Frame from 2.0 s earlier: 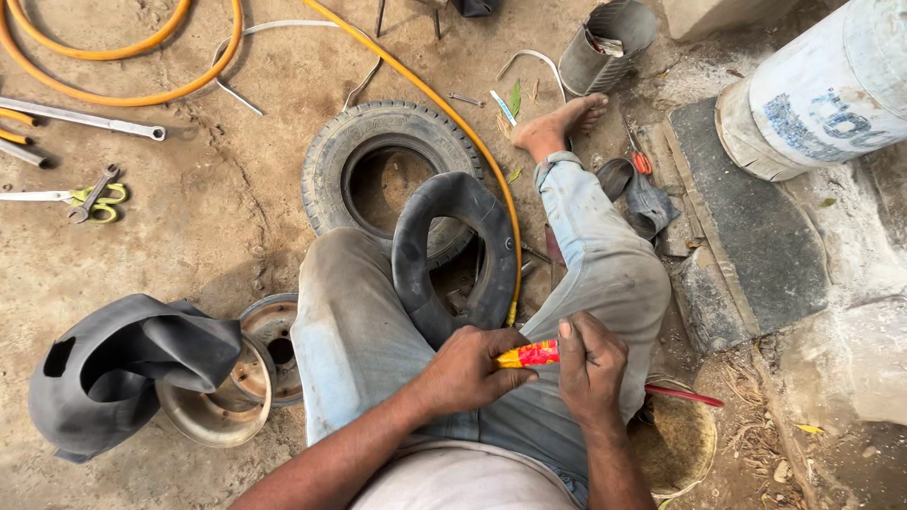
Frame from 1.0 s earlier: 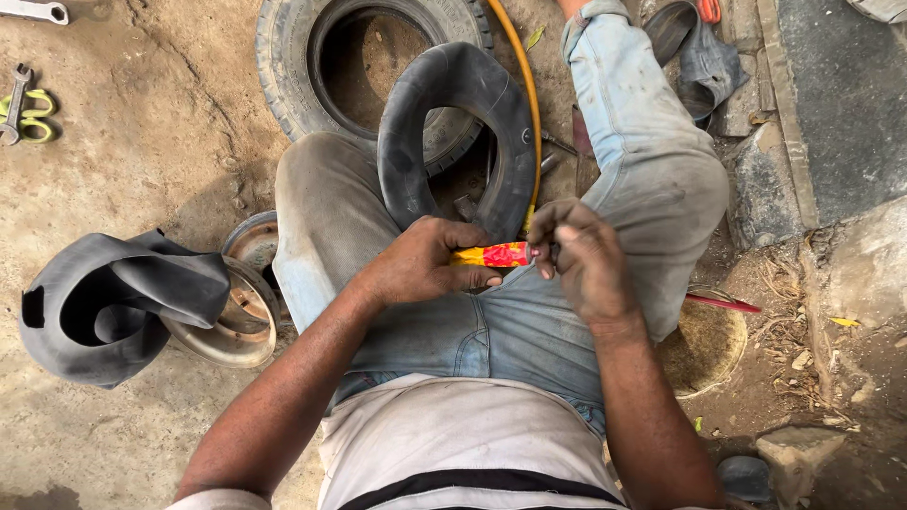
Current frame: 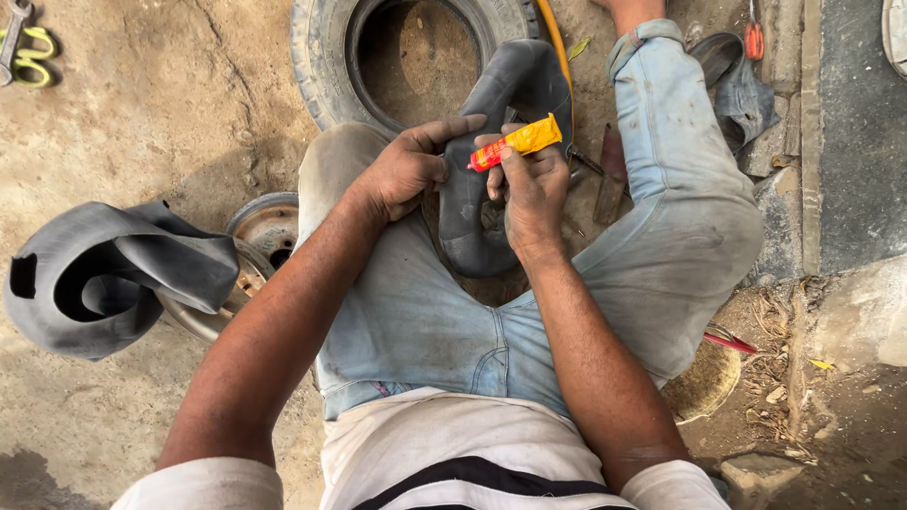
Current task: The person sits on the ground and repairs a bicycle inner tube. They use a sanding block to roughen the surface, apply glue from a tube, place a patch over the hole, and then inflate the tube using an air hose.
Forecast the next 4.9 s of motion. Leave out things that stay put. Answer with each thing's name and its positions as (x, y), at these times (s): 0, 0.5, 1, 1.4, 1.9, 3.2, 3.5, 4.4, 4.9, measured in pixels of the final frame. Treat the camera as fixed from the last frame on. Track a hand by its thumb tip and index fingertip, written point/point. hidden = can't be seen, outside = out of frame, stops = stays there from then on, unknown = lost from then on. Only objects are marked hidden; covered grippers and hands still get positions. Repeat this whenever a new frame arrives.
yellow and red glue tube: (516, 143) (508, 149) (517, 140) (520, 126) (435, 148) (435, 145) (793, 234) hidden hidden
left hand: (442, 181)/(480, 124) (445, 181)/(482, 123) (445, 182)/(481, 125) (452, 136)/(475, 127) (407, 96)/(470, 126) (418, 101)/(469, 119) (438, 170)/(465, 113) (434, 180)/(463, 121) (438, 178)/(470, 119)
right hand: (509, 145)/(509, 129) (495, 157)/(500, 139) (503, 145)/(507, 129) (496, 152)/(524, 117) (505, 180)/(503, 171) (471, 152)/(478, 140) (818, 270)/(820, 266) (473, 224)/(473, 156) (475, 214)/(472, 151)

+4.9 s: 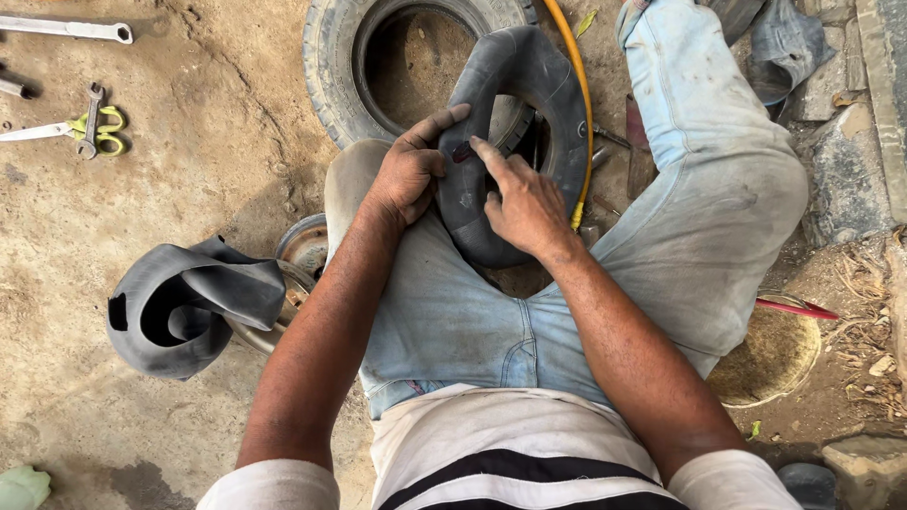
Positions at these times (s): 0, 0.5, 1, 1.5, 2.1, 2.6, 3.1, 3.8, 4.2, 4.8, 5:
black ring-shaped inner tube: (465, 142) (467, 139) (466, 136) (462, 140) (458, 140) (448, 130) (420, 127) (423, 132) (436, 129) stops
left hand: (443, 172)/(466, 109) (442, 170)/(467, 109) (439, 166)/(467, 108) (436, 165)/(462, 108) (427, 154)/(457, 108) (413, 144)/(444, 104) (392, 132)/(415, 96) (399, 156)/(405, 137) (408, 150)/(415, 139) (509, 197)/(534, 217) (515, 217)/(520, 219)
right hand: (489, 201)/(473, 141) (492, 208)/(464, 152) (498, 211)/(463, 149) (501, 215)/(465, 149) (496, 212)/(467, 147) (478, 228)/(460, 169) (738, 251)/(737, 259) (685, 289)/(687, 287) (729, 325)/(734, 325) (549, 214)/(558, 212) (546, 219)/(550, 214)

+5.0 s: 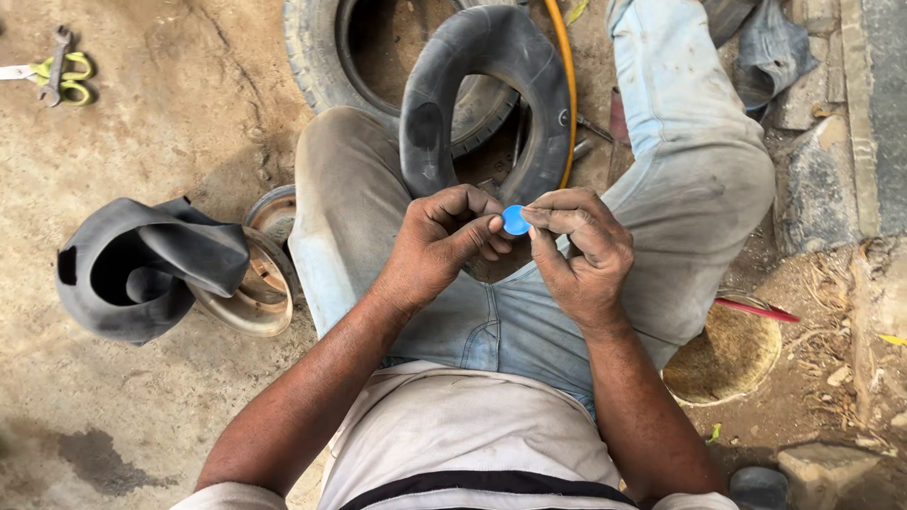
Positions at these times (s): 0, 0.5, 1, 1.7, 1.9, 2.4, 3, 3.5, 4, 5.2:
small round repair patch: (516, 220) (514, 218) (519, 217) (513, 216) (512, 213) (509, 222) (504, 218) (503, 216) (510, 216) (498, 137)
blue patch backing film: hidden hidden hidden hidden hidden hidden (524, 210) (501, 215) (507, 216) (528, 201)
left hand: (497, 218)/(502, 219) (499, 219)/(504, 219) (506, 226)/(509, 225) (504, 225)/(503, 215) (506, 225)/(505, 214) (501, 228)/(499, 221) (496, 223)/(496, 216) (494, 213)/(499, 205) (502, 219)/(503, 210) (405, 145)/(417, 116)
right hand: (528, 221)/(532, 217) (514, 230)/(526, 209) (513, 233)/(524, 209) (512, 226)/(519, 211) (515, 224)/(523, 205) (514, 228)/(518, 223) (531, 212)/(539, 212) (517, 223)/(514, 212) (515, 221)/(517, 213) (510, 149)/(509, 133)

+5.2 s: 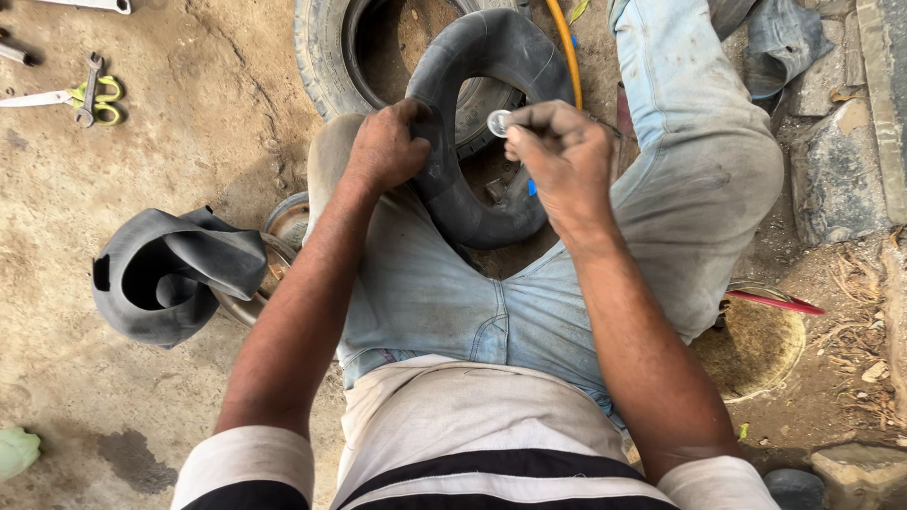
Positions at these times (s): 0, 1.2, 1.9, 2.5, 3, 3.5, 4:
black ring-shaped inner tube: (435, 125) (465, 124) (443, 114) (454, 120) (434, 93) (310, 5) (321, 35)
small round repair patch: (500, 123) (460, 143) (424, 127) (444, 145) (417, 52) outside outside
left hand: (413, 139)/(424, 112) (453, 151)/(458, 116) (436, 129)/(424, 122) (442, 144)/(451, 125) (394, 25)/(403, 19) (439, 65)/(440, 59) (459, 44)/(445, 37)
right hand: (513, 134)/(512, 119) (460, 145)/(465, 141) (479, 140)/(481, 144) (506, 117)/(507, 122) (681, 64)/(676, 71) (558, 99)/(560, 102) (504, 196)/(521, 199)

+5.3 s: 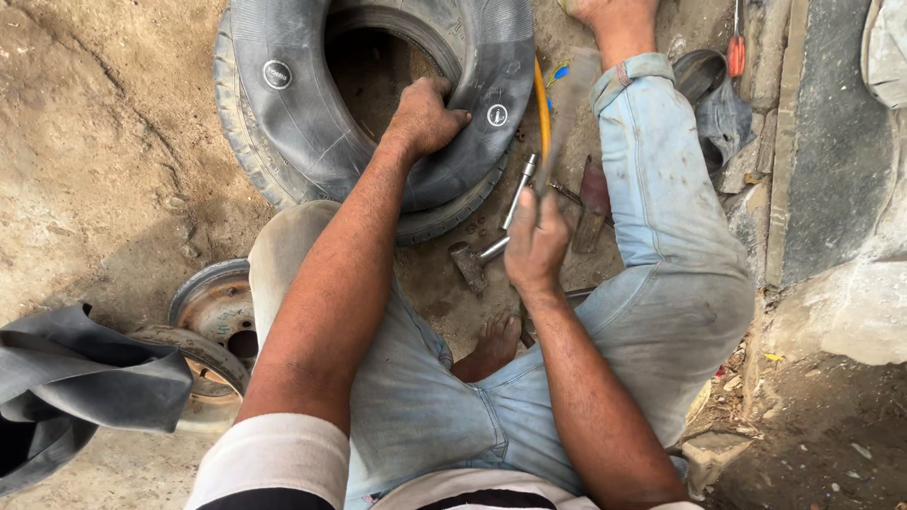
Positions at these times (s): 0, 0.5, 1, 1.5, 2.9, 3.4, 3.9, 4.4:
black ring-shaped inner tube: (291, 92) (295, 69) (285, 55) (282, 51) (281, 45) (279, 45) (278, 46) (285, 71)
flat-tipped metal tire lever: (550, 156) (499, 167) (562, 155) (496, 173) (491, 155) (532, 176) (511, 147) (540, 166)
left hand: (467, 118)/(459, 105) (467, 121)/(461, 109) (461, 117)/(457, 110) (462, 117)/(459, 110) (463, 114)/(457, 107) (460, 118)/(453, 112) (458, 118)/(453, 110) (495, 142)/(453, 100)
right hand: (524, 200)/(516, 209) (503, 203)/(504, 226) (529, 196)/(519, 214) (495, 206)/(495, 233) (488, 210)/(488, 234) (489, 214)/(488, 233) (499, 205)/(492, 229) (512, 205)/(507, 225)

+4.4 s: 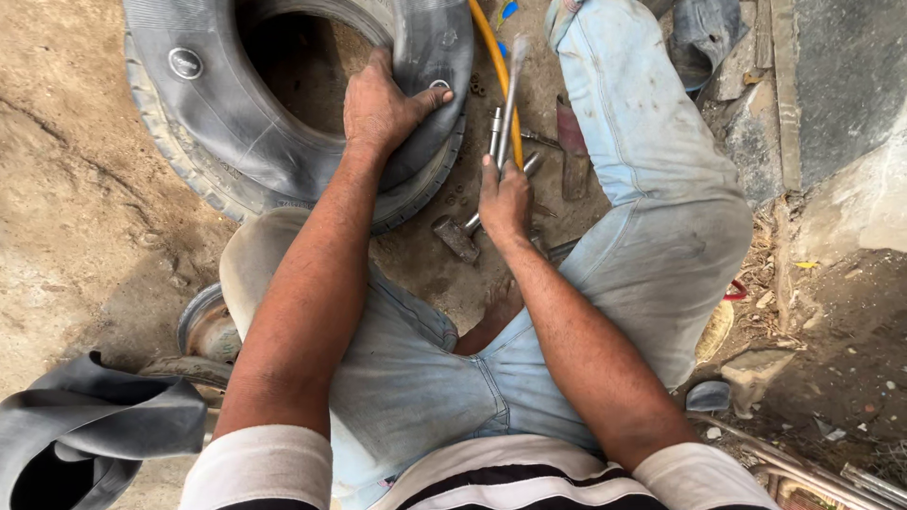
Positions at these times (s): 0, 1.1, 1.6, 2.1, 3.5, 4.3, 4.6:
black ring-shaped inner tube: (206, 64) (211, 76) (248, 116) (279, 150) (233, 53) (124, 73) (102, 188)
flat-tipped metal tire lever: (509, 111) (472, 186) stops
left hand: (448, 94)/(397, 58) (426, 58)/(404, 84) unknown
right hand: (486, 158)/(486, 180) (502, 129)/(505, 141) (782, 132)/(780, 138) (590, 179)/(605, 179) (600, 82)/(611, 82) unknown

